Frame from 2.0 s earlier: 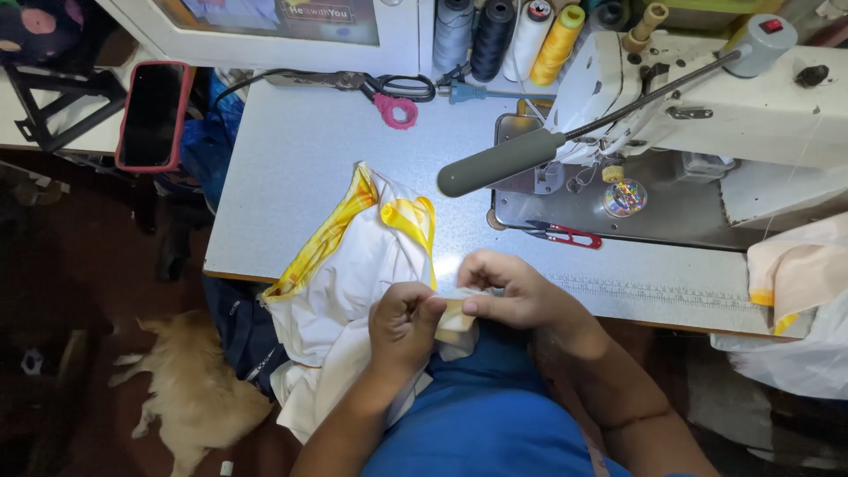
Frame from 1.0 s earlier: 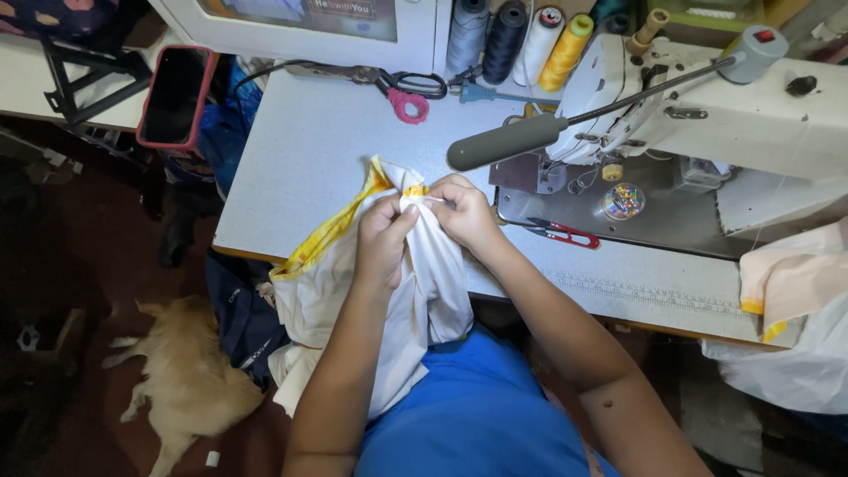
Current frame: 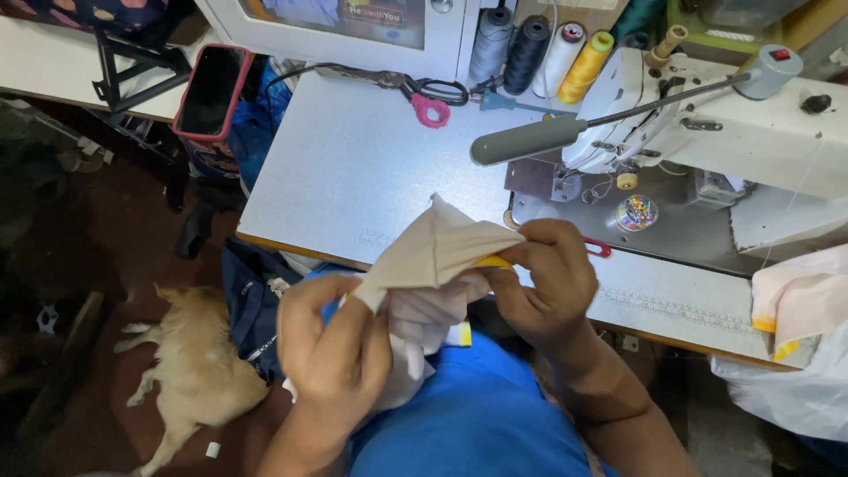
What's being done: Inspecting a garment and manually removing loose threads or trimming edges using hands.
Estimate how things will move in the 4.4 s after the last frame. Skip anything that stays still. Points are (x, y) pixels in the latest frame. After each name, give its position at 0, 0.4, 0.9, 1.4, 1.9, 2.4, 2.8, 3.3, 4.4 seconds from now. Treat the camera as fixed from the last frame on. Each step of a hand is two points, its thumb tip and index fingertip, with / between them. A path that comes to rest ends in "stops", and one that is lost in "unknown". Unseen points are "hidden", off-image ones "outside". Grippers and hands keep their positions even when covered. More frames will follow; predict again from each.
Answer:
white garment with yellow trim: (421, 285) (411, 310) (382, 321) (405, 279) (372, 282) (405, 296) (415, 289) stops
left hand: (371, 294)/(370, 291) (408, 275)/(399, 239) (347, 325)/(363, 305) (350, 341)/(355, 322) (301, 256)/(297, 239) (427, 238)/(431, 236) (417, 229)/(418, 211) (408, 225)/(415, 217) (430, 230)/(426, 228)
right hand: (504, 252)/(506, 253) (462, 250)/(469, 253) (410, 314)/(401, 291) (438, 244)/(430, 206) (456, 244)/(441, 214) (440, 288)/(448, 247) (468, 245)/(468, 243) (457, 235)/(466, 240) (445, 253)/(449, 243)

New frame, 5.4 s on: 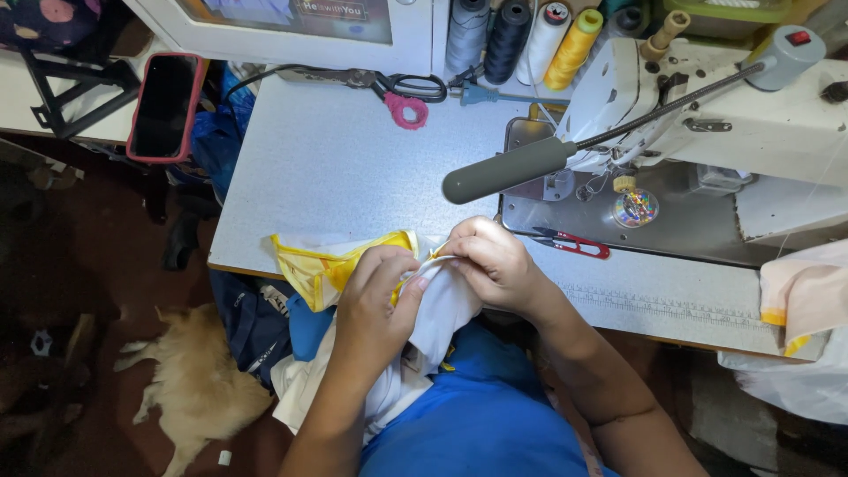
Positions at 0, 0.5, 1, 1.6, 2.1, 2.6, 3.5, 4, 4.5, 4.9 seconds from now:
left hand: (423, 274)/(418, 265) (413, 262)/(413, 260) (409, 255)/(406, 259) (425, 256)/(429, 254) (420, 268)/(426, 258) (424, 265)/(423, 261) (417, 258)/(416, 253) (410, 251)/(414, 248) (408, 244)/(409, 242) (411, 254)/(407, 236)
right hand: (446, 252)/(440, 255) (446, 248)/(441, 235) (443, 251)/(443, 253) (440, 259)/(435, 251) (439, 260)/(442, 258) (439, 263)/(442, 261) (476, 241)/(470, 244) (463, 285)/(471, 284) (491, 279)/(475, 266) (429, 257)/(421, 224)

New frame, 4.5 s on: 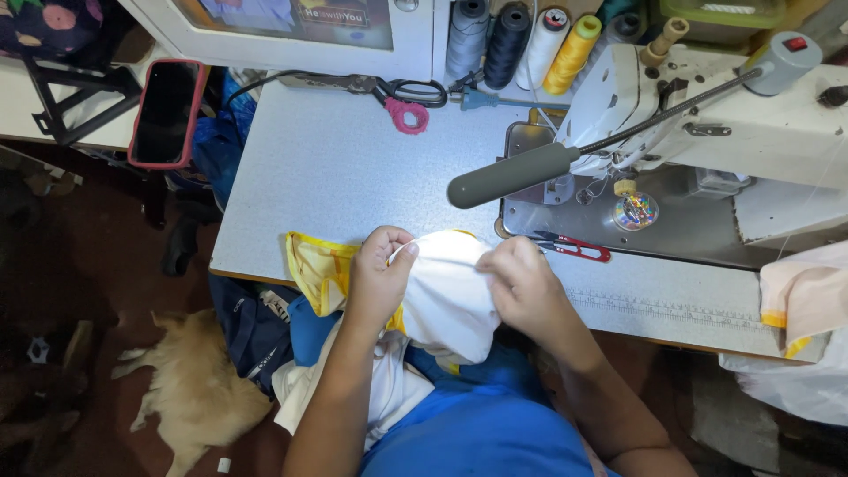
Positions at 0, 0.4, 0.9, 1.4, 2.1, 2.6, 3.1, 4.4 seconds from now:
white garment with yellow trim: (417, 311) (413, 318) (414, 315) (413, 317) (418, 313) (434, 299) (438, 304) (414, 314)
left hand: (412, 245)/(412, 243) (414, 255)/(410, 237) (411, 263)/(402, 236) (413, 263)/(403, 238) (412, 257)/(417, 244) (419, 266)/(431, 257) (422, 267)/(426, 262) (419, 271)/(414, 255)
right hand: (494, 280)/(477, 267) (432, 259)/(424, 225) (429, 250)/(428, 247) (432, 248)/(430, 247) (439, 239)/(436, 240) (596, 232)/(593, 223) (643, 220)/(646, 221) (469, 302)/(465, 312)

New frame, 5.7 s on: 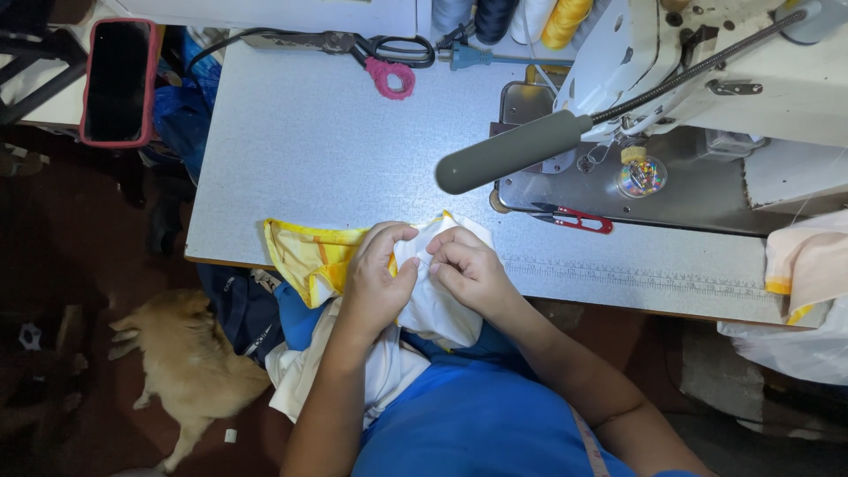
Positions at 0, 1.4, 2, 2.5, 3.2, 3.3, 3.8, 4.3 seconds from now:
white garment with yellow trim: (404, 311) (403, 317) (403, 308) (405, 320) (386, 280) (378, 282) (366, 231) (351, 204)
left hand: (414, 261)/(416, 233) (422, 265)/(423, 235) (412, 254)/(409, 230) (408, 266)/(405, 228) (399, 366)/(330, 339) (394, 389)/(318, 354) (255, 322)/(228, 318) (434, 252)/(410, 223)
right hand: (434, 266)/(435, 274) (428, 262)/(435, 269) (431, 263)/(434, 268) (435, 268)/(435, 231) (435, 170)/(434, 167) (432, 161)/(433, 158) (466, 135)/(480, 132) (474, 159)/(481, 145)

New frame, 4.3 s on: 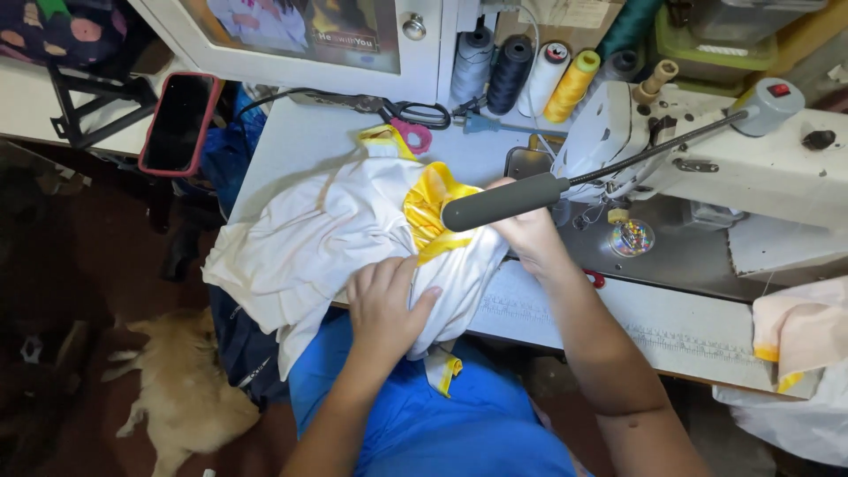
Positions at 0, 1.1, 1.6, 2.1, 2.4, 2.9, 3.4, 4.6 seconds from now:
white garment with yellow trim: (364, 238) (351, 240) (363, 245) (370, 252) (369, 250) (370, 256) (359, 258) (373, 257)
left hand: (435, 289)/(415, 261) (444, 261)/(433, 262) (427, 283)/(407, 286) (448, 359)/(423, 345) (411, 348)/(416, 334) (348, 351)/(332, 333) (428, 320)/(422, 302) (488, 327)/(466, 295)
right hand: (477, 208)/(484, 196) (533, 254)/(533, 244) (515, 260)/(512, 252) (521, 262)/(518, 257) (531, 260)/(529, 253) (521, 263)/(516, 253) (518, 267)/(517, 259) (523, 270)/(527, 263)

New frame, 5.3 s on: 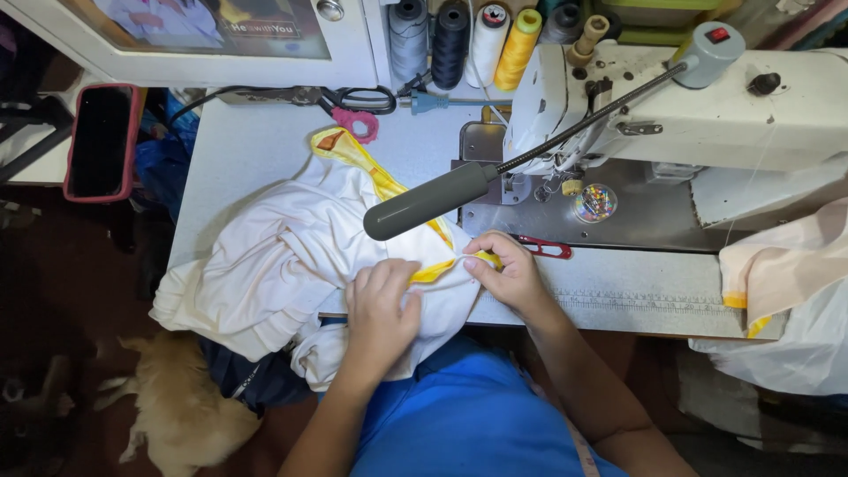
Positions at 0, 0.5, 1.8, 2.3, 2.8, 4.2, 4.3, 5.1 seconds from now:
left hand: (419, 295)/(419, 267) (436, 266)/(440, 265) (432, 275)/(434, 269) (432, 271)/(432, 270) (435, 268)/(434, 267) (417, 288)/(415, 256) stops
right hand: (466, 258)/(467, 249) (469, 269)/(467, 248) (462, 270)/(464, 268) (461, 271)/(463, 268) (461, 273)/(460, 249) (465, 255)/(464, 259) stops

